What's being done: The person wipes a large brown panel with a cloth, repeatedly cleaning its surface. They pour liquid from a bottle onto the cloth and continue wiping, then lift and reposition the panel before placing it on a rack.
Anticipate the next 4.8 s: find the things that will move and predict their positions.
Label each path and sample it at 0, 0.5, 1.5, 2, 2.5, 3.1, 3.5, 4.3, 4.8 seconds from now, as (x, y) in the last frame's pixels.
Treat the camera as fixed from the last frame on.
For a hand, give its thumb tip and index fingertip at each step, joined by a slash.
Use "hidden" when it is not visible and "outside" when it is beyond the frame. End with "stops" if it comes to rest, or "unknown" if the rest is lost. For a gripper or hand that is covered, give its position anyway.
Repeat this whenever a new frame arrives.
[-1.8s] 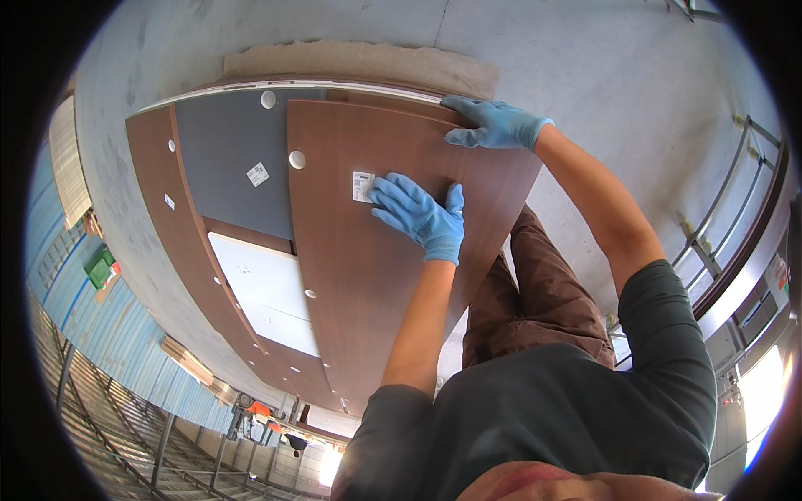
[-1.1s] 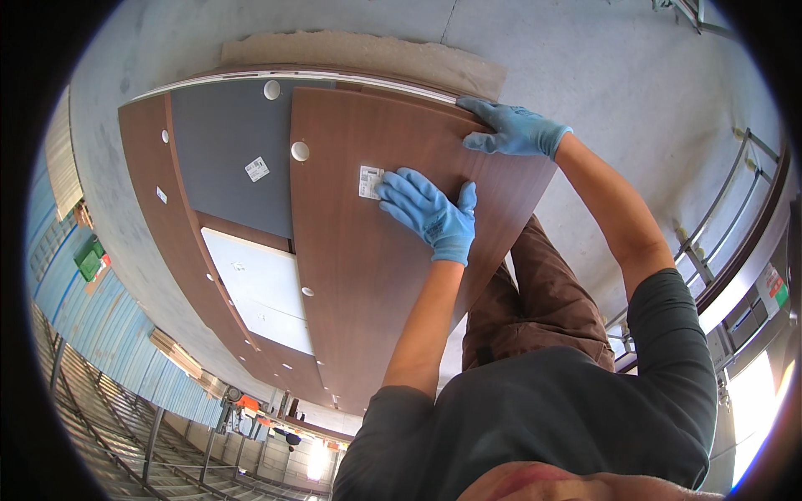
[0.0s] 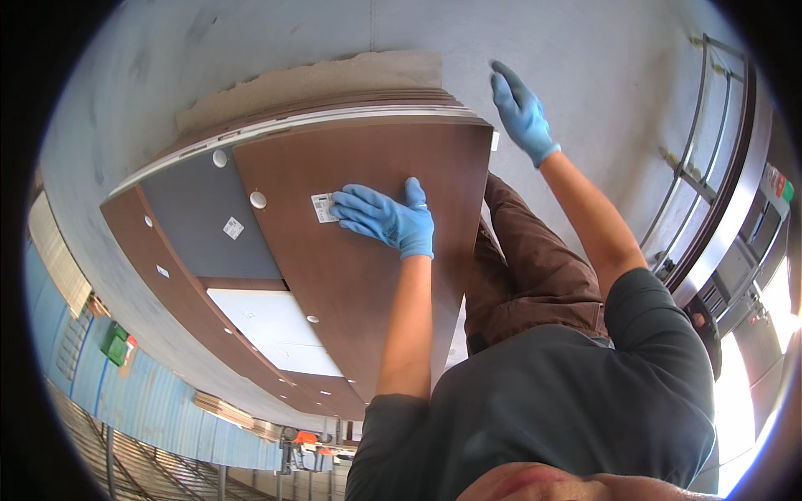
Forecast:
long brown wooden panel with round holes: (376, 276) (382, 287) (387, 290) (378, 284) (386, 276) (386, 276) (386, 276) (384, 288) (388, 298)
right hand: (492, 80)/(497, 67) (462, 170)/(481, 140) (457, 169)/(481, 140) (463, 167)/(484, 137) (382, 139)/(373, 97) (352, 109)/(335, 82) (395, 321)/(373, 330) (415, 347)/(394, 354) (365, 377)/(351, 379)

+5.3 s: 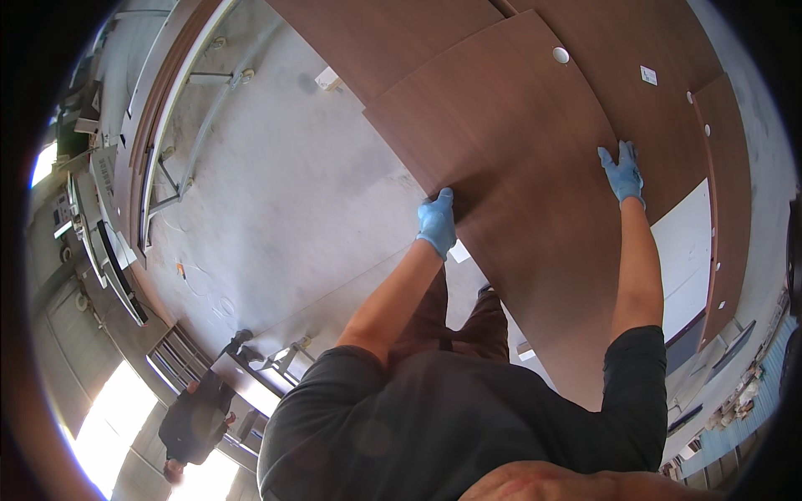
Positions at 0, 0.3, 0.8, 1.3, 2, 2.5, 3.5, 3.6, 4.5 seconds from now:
long brown wooden panel with round holes: (539, 219) (542, 221) (539, 224) (540, 226) (571, 222) (577, 210) (558, 218) (530, 225) (597, 298)
left hand: (448, 187)/(445, 192) (450, 186)/(447, 190) (448, 188)/(445, 196) (447, 187)/(442, 205) (421, 154)/(414, 153) (420, 143)/(418, 156) (422, 148)/(416, 157) (425, 153)/(377, 142) (545, 275)/(568, 228)
right hand: (599, 149)/(623, 140) (601, 149)/(624, 141) (599, 150)/(623, 141) (599, 149)/(623, 141) (609, 149)/(629, 143) (617, 154)/(637, 143) (605, 143)/(622, 139) (592, 156)/(615, 145) (572, 374)/(584, 380)

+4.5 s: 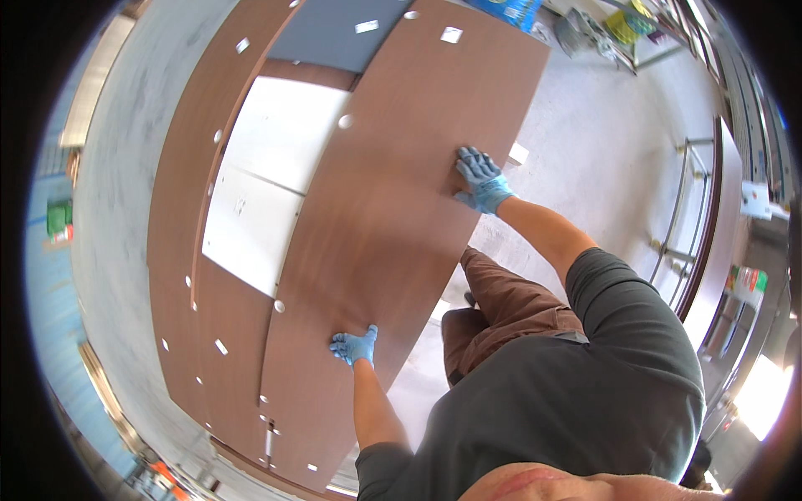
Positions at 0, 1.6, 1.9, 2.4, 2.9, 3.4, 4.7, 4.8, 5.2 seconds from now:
left hand: (374, 326)/(332, 337) (495, 51)/(460, 36) (496, 61)/(462, 40) (499, 68)/(460, 48) (479, 62)/(440, 53) (504, 47)/(473, 30) (657, 171)/(647, 162) (662, 174)/(652, 167) (684, 169)/(676, 162)
right hand: (459, 196)/(461, 160) (529, 53)/(529, 45) (516, 53)/(509, 49) (520, 58)/(511, 50) (534, 55)/(538, 51) (631, 213)/(623, 224) (649, 289)/(637, 294) (652, 288)/(640, 292) (695, 255)/(686, 257)

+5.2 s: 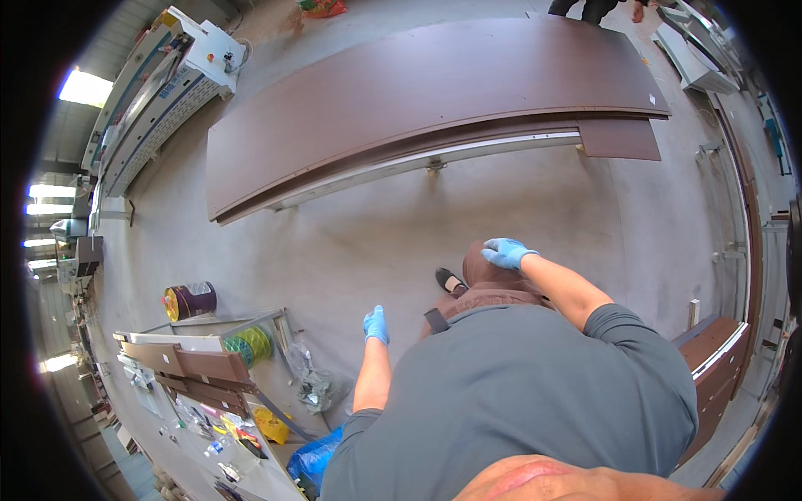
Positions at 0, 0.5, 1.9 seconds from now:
left hand: (381, 304)/(380, 310) (366, 250)/(364, 258) (321, 160)/(323, 169)
right hand: (485, 252)/(488, 245) (497, 198)/(505, 202) (406, 156)/(418, 157)

